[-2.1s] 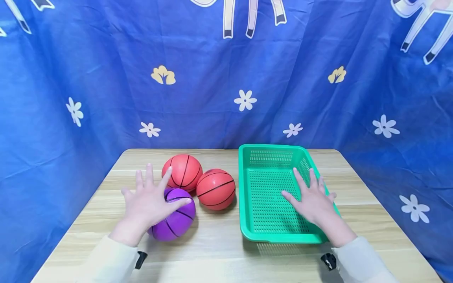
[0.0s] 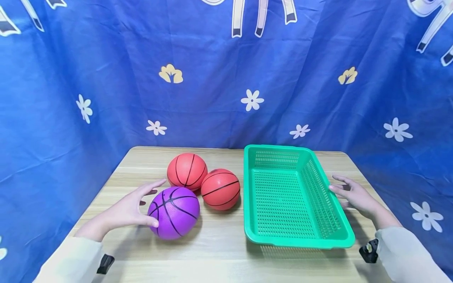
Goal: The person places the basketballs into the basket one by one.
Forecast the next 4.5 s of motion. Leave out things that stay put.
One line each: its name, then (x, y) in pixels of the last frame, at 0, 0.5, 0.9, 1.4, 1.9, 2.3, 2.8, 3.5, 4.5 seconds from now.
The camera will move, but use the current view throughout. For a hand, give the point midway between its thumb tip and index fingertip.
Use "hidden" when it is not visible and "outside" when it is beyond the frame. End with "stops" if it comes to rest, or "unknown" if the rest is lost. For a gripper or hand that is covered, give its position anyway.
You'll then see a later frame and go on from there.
purple basketball: (173, 213) (173, 212) (173, 212) (172, 212) (175, 192) (193, 172) (225, 158) (270, 149) (299, 160)
left hand: (150, 201) (152, 206) (153, 207) (151, 206) (152, 186) (170, 166) (204, 151) (253, 140) (283, 153)

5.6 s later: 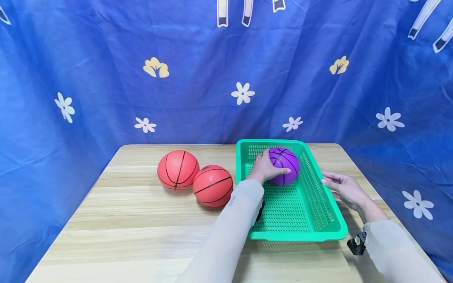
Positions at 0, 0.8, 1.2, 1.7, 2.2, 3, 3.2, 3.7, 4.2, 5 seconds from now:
red basketball: (178, 170) (178, 170) (178, 170) (178, 170) (178, 170) (172, 171) (172, 171) (166, 164) (169, 141) (248, 151)
left hand: (267, 159) (266, 139) (245, 124) (197, 124) (165, 144) (159, 164) (160, 165) (154, 156) (160, 133) (234, 139)

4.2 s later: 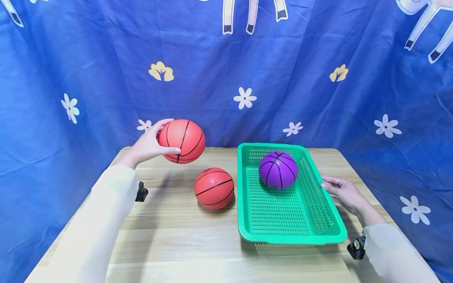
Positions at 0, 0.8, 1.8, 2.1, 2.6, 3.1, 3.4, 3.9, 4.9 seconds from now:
red basketball: (182, 141) (255, 152) (300, 195) (301, 200) (302, 208) (300, 209) (300, 209) (298, 211) (297, 211)
left hand: (164, 135) (237, 142) (289, 184) (291, 190) (294, 199) (294, 200) (294, 200) (296, 200) (259, 169)

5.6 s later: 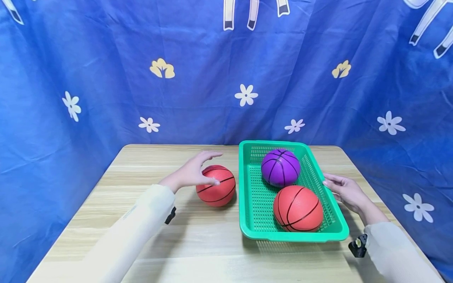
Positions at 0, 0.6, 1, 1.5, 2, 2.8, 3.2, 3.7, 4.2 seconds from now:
red basketball: (216, 186) (215, 185) (213, 185) (214, 172) (233, 159) (264, 171) (267, 174) (269, 172) hidden
left hand: (209, 169) (200, 181) (199, 180) (199, 166) (217, 153) (251, 164) (255, 168) (256, 168) unknown

